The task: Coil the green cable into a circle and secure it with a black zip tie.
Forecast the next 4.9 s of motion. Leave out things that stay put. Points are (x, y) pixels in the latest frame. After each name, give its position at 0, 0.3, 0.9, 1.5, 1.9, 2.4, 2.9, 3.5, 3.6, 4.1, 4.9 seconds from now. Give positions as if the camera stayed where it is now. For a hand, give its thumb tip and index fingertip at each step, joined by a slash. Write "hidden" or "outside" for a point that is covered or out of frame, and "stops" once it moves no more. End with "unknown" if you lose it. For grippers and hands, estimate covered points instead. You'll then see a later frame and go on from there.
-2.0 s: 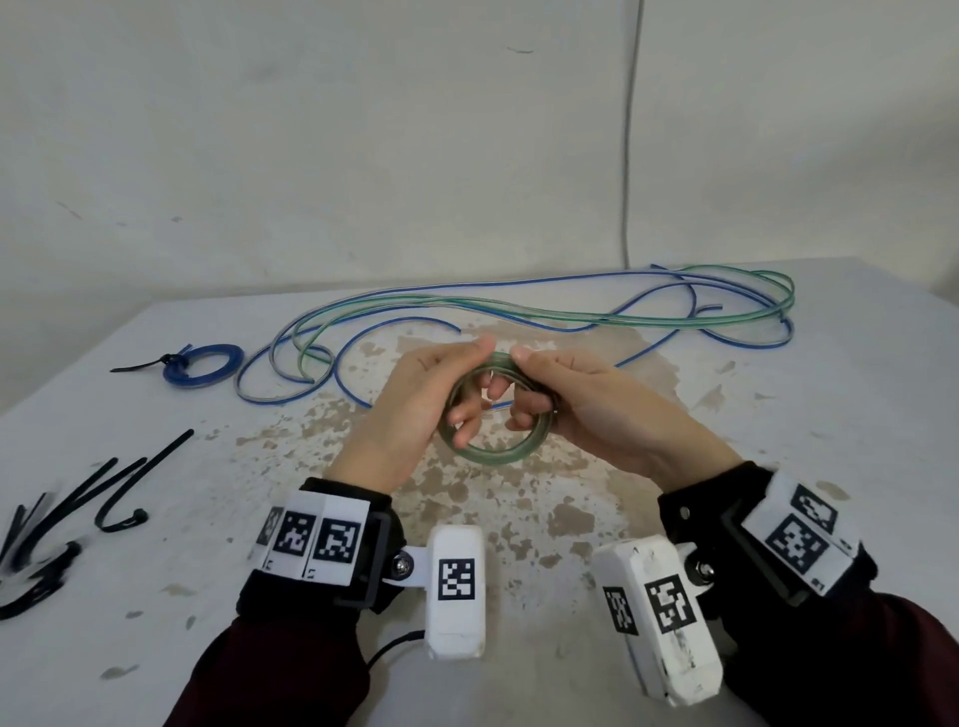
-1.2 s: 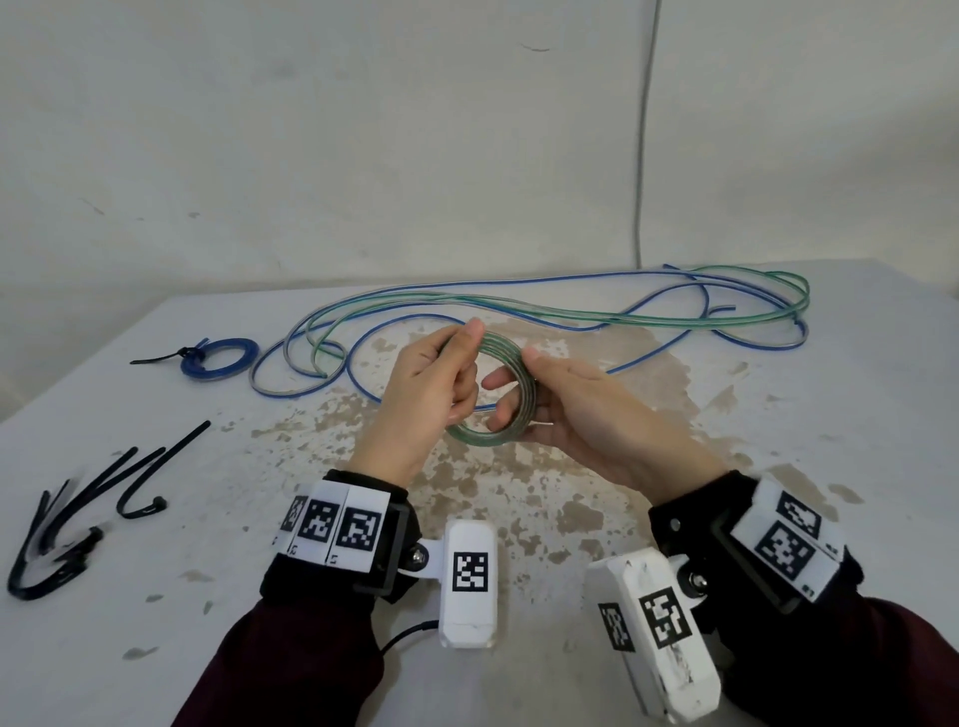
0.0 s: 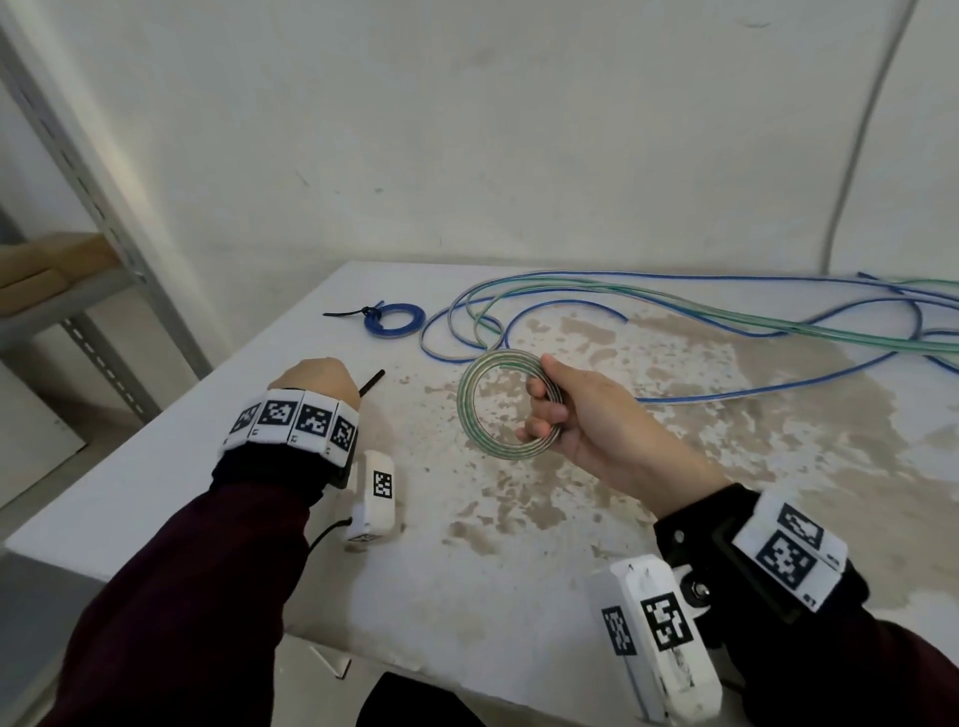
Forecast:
coiled green cable: (508, 405) (511, 408) (741, 349) (716, 426) (708, 444) (701, 435) (696, 427) (687, 422) (687, 420) (689, 419) (697, 444)
black zip tie: (364, 388) (371, 388) (688, 356) (708, 396) (716, 420) (707, 408) (726, 352) (720, 379) (720, 378) (724, 373) (743, 391)
left hand: (335, 411)/(332, 406) (347, 405)/(341, 399) (654, 370)/(669, 362) (678, 346)/(699, 348) (707, 355)/(707, 372) (700, 364)/(699, 386) (693, 354)/(703, 364) (692, 347)/(709, 359) (692, 347)/(710, 356) (694, 342)/(720, 345) (721, 377)/(751, 393)
right hand: (541, 355)/(533, 390) (542, 353)/(536, 391) (783, 298)/(788, 336) (730, 364)/(745, 407) (713, 376)/(736, 424) (713, 367)/(689, 422) (713, 360)/(725, 379) (710, 376)/(735, 411) (709, 372)/(738, 406) (718, 364)/(715, 389) (732, 344)/(755, 365)

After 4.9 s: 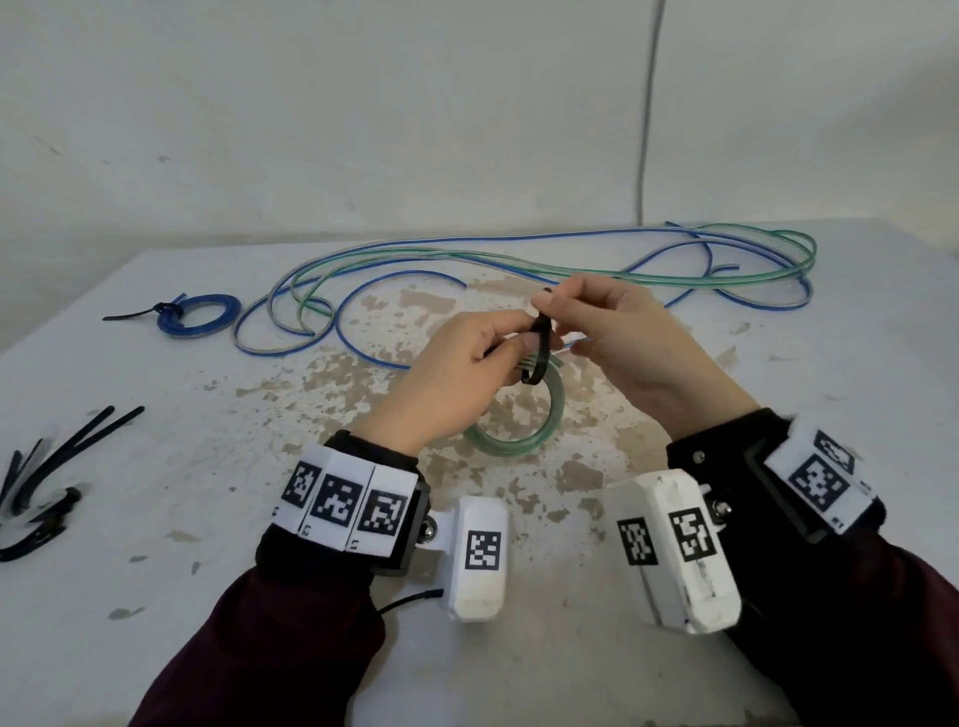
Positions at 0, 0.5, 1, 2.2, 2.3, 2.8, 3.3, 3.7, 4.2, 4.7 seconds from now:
coiled green cable: (512, 405) (528, 414) (526, 405) (502, 403) (456, 395) (205, 287) (216, 314) (202, 308) stops
black zip tie: (539, 345) (555, 317) (552, 294) (502, 286) (440, 291) (144, 272) (173, 303) (139, 311) stops
long green cable: (596, 273) (596, 273) (596, 273) (596, 273) (596, 273) (596, 273) (596, 273) (596, 273) (446, 198) (477, 164)
left hand: (525, 332)/(556, 345) (528, 329)/(553, 357) (535, 314)/(527, 354) (476, 350)/(490, 363) (426, 343)/(434, 358) (164, 283)/(161, 286) (168, 297)/(165, 317) (321, 292)/(297, 306) (300, 231)/(314, 236) (391, 99)/(406, 136)
right hand: (532, 298)/(552, 316) (567, 253)/(560, 275) (529, 310)/(542, 326) (484, 293)/(498, 312) (444, 280)/(435, 301) (347, 335)/(329, 339) (354, 341)/(336, 344) (357, 340)/(338, 339) (370, 285)/(358, 289) (480, 167)/(466, 193)

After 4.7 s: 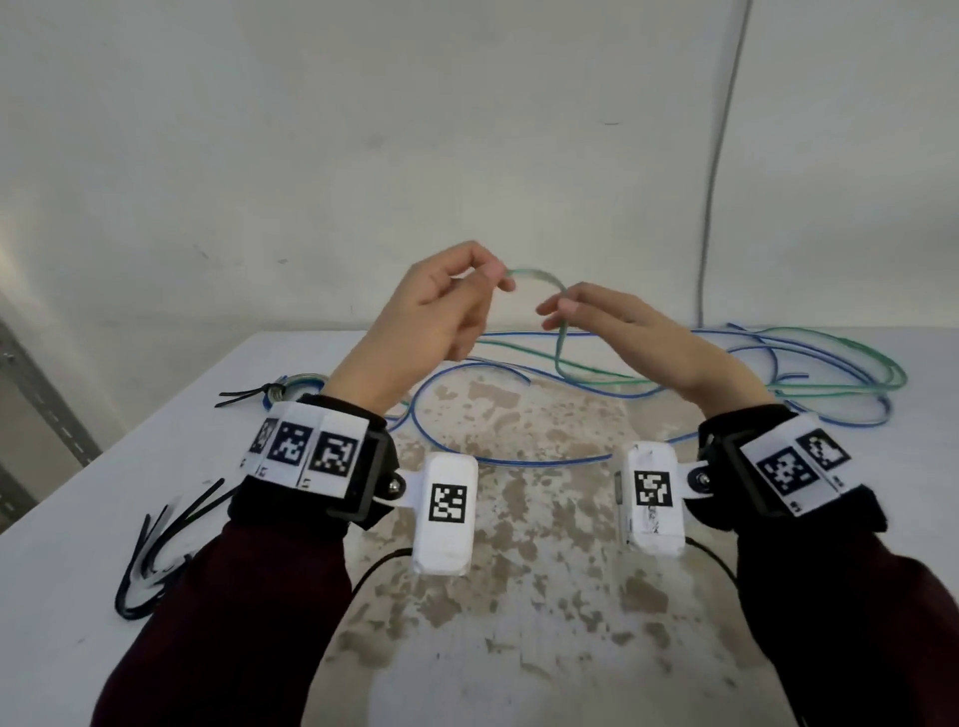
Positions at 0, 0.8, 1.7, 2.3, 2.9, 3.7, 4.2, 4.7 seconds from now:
long green cable: (560, 322) (585, 373) (568, 456) (595, 478) (575, 445) (599, 472) (593, 466) (599, 461)
left hand: (490, 263)/(501, 292) (522, 372)/(543, 396) (575, 428)/(582, 435) (598, 452)/(583, 473) (567, 419)/(578, 447) (578, 453)/(599, 480) (584, 434)/(588, 467) (586, 445)/(596, 458)
right hand: (557, 306)/(542, 323) (613, 407)/(602, 421) (598, 415)/(576, 460) (600, 424)/(610, 477) (613, 409)/(596, 449) (596, 421)/(605, 473) (600, 414)/(601, 458) (599, 420)/(604, 460)

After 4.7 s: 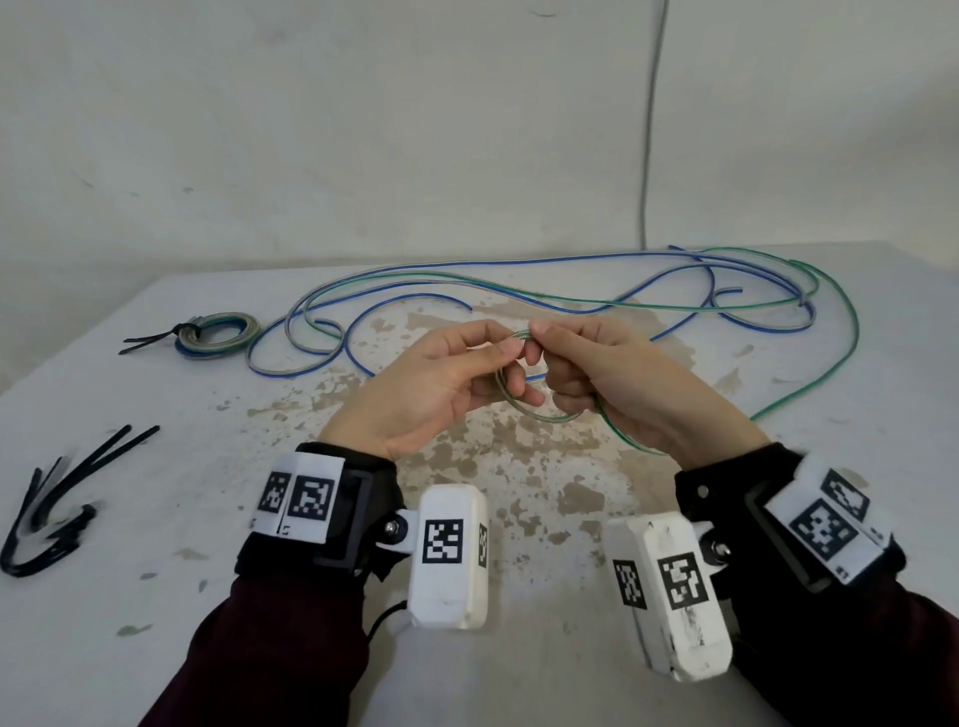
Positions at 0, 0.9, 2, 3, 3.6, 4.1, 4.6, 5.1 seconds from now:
long green cable: (539, 378) (521, 344) (511, 326) (512, 340) (499, 345) (506, 366) (527, 379) (523, 381)
left hand: (517, 346)/(528, 361) (483, 293)/(498, 333) (466, 279)/(478, 316) (478, 281)/(475, 334) (476, 281)/(454, 333) (493, 301)/(487, 351) (513, 313)/(516, 375) (519, 323)/(504, 372)
right hand: (531, 322)/(535, 361) (542, 305)/(526, 362) (524, 374)/(512, 333) (543, 308)/(513, 354) (523, 334)/(502, 351) (541, 330)/(516, 371) (543, 319)/(538, 369) (531, 317)/(529, 368)

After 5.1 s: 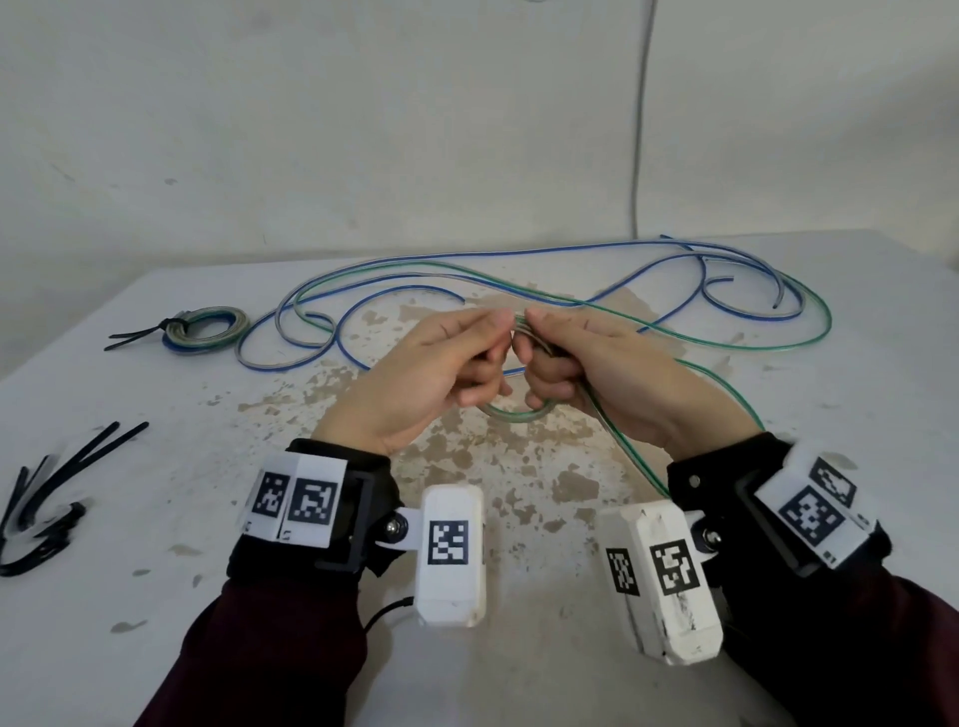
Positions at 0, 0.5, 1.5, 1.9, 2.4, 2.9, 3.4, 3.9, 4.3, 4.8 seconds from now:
long green cable: (517, 370) (516, 364) (491, 334) (504, 349) (497, 337) (494, 341) (484, 325) (467, 319) (488, 313) (513, 380)
left hand: (512, 312)/(498, 362) (495, 306)/(492, 352) (459, 280)/(472, 323) (481, 290)/(487, 334) (464, 283)/(476, 326) (461, 275)/(471, 318) (458, 273)/(457, 319) (424, 259)/(437, 304) (447, 272)/(457, 314) (510, 317)/(504, 367)
right hand: (525, 306)/(523, 357) (522, 304)/(507, 354) (530, 302)/(506, 341) (532, 298)/(507, 343) (535, 295)/(519, 337) (531, 297)/(508, 347) (508, 351)/(506, 328) (524, 312)/(487, 328) (540, 294)/(519, 329) (526, 305)/(515, 364)

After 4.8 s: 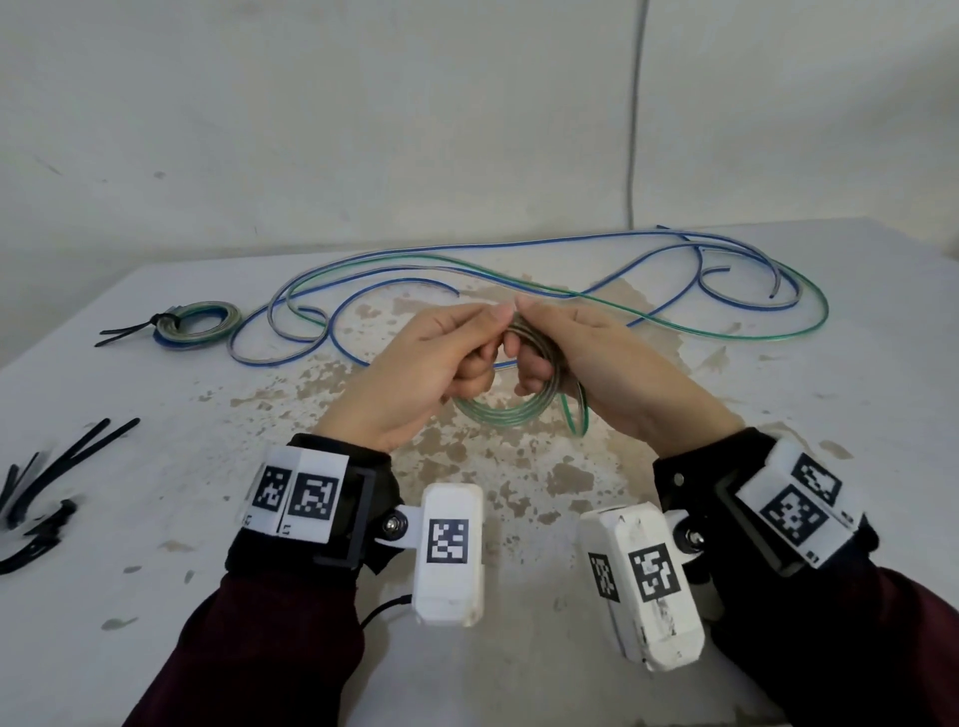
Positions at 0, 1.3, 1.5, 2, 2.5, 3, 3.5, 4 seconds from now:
long green cable: (506, 372) (527, 345) (520, 348) (516, 336) (499, 309) (518, 324) (520, 335) (499, 322)
left hand: (502, 307)/(497, 358) (499, 292)/(500, 344) (500, 289)/(493, 341) (481, 287)/(499, 334) (446, 265)/(463, 306) (477, 278)/(479, 326) (488, 288)/(495, 329) (455, 262)/(464, 312)
right hand: (519, 296)/(508, 355) (536, 270)/(541, 327) (525, 279)/(518, 334) (542, 270)/(521, 320) (548, 270)/(498, 296) (548, 269)/(510, 310) (550, 269)/(520, 317) (541, 274)/(493, 303)

